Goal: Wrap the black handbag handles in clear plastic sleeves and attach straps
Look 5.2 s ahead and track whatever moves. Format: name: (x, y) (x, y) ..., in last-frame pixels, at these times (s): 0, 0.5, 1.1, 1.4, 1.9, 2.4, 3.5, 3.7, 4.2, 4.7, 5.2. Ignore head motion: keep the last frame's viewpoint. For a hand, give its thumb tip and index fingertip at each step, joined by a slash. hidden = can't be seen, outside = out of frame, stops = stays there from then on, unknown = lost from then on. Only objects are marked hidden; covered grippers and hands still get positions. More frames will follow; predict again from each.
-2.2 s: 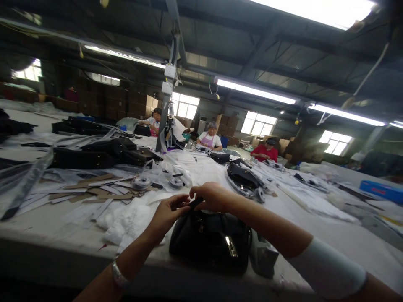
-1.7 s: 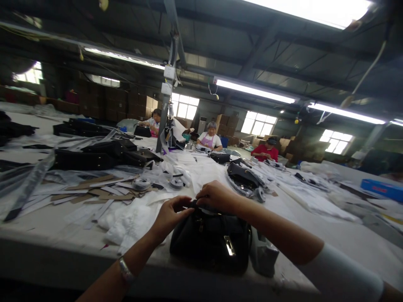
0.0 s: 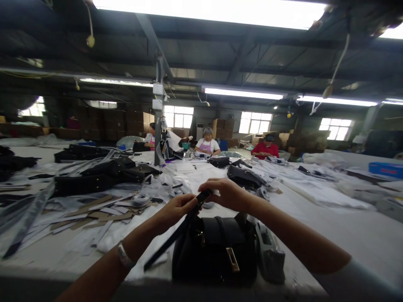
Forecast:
black handbag strap: (178, 232) (187, 222) (189, 221) (189, 219) (193, 216) (193, 220) (196, 220) (197, 220) (199, 225) (190, 225) (193, 226)
left hand: (200, 199)/(204, 206) (204, 198)/(208, 202) (210, 203)/(204, 209) (207, 204)/(203, 209) (204, 204)/(201, 198) (198, 186)/(206, 196) (207, 192)/(210, 204) (208, 194)/(210, 200) (205, 198)/(208, 206) (199, 206)/(197, 197) (200, 209)/(198, 211)
right hand: (206, 199)/(198, 192) (212, 201)/(208, 194) (215, 209)/(209, 191) (221, 199)/(211, 212) (206, 205)/(205, 199) (205, 206)/(197, 201) (192, 220)/(184, 229) (196, 219)/(186, 231) (198, 222)/(189, 232) (187, 219)/(185, 226) (189, 217)/(187, 223)

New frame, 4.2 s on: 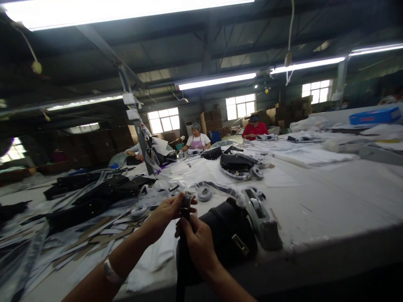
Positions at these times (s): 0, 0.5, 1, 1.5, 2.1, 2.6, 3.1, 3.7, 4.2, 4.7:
black handbag: (219, 239) (219, 239) (219, 239) (219, 239) (218, 238) (225, 236) (229, 245) (228, 249) (232, 248) (232, 249)
black handbag strap: (184, 220) (178, 223) (181, 223) (176, 229) (174, 236) (178, 240) (178, 241) (183, 237) (184, 239) (189, 241)
left hand: (184, 193)/(193, 200) (182, 203)/(181, 195) (183, 205)/(184, 207) (162, 201)/(175, 200) (170, 224)/(175, 216) (176, 238)/(176, 236) (176, 236)/(181, 235) (182, 239)/(187, 240) (182, 241)/(183, 240) (187, 244)/(185, 243)
right hand: (183, 217)/(176, 230) (174, 218)/(175, 225) (176, 216)/(178, 222) (181, 229)/(175, 224) (196, 231)/(192, 222) (187, 232)/(182, 224) (191, 239)/(181, 235) (185, 238)/(185, 236) (186, 243)/(186, 240) (191, 243)/(191, 244)

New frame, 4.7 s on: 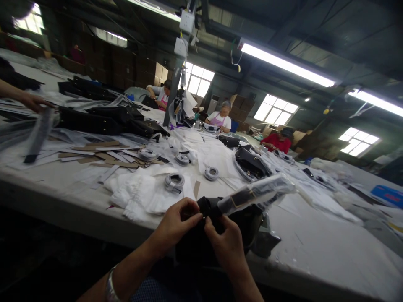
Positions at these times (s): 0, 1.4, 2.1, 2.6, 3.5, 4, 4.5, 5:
black handbag: (219, 232) (220, 210) (222, 210) (223, 210) (224, 206) stops
black handbag strap: (204, 213) (197, 217) (212, 232) (207, 232) (198, 226) (194, 229) (196, 233) (196, 226)
clear plastic sleeve: hidden hidden (182, 225) (180, 245) (185, 229) (177, 235) (171, 255) (163, 258)
left hand: (203, 216)/(199, 213) (201, 221)/(200, 207) (180, 263)/(193, 252) (185, 232)/(190, 241) (198, 219)/(194, 232) (173, 164)/(170, 154) (187, 228)/(187, 227) (172, 251)/(167, 246)
right hand: (208, 218)/(204, 216) (241, 226)/(244, 214) (216, 232)/(210, 238) (210, 229)/(203, 235) (199, 223)/(194, 224) (196, 223)/(192, 230) (199, 227)/(194, 223) (206, 220)/(201, 215)

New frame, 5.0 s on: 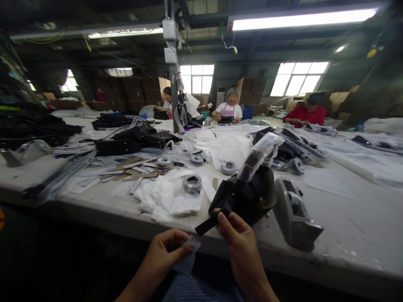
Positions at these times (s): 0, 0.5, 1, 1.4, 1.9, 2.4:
black handbag strap: (212, 222) (210, 229) (218, 219) (217, 218) (216, 216) (223, 207)
clear plastic sleeve: (187, 254) (194, 262) (215, 222) (214, 218) (216, 213) (224, 206)
left hand: (194, 247)/(189, 243) (203, 238)/(206, 236) (225, 201)/(226, 202) (222, 194)/(225, 195) (219, 206)/(218, 202) (219, 213)/(224, 206)
right hand: (219, 216)/(216, 211) (214, 223)/(209, 225) (228, 213)/(220, 212) (226, 203)/(220, 210) (227, 197)/(224, 214) (232, 197)/(227, 215)

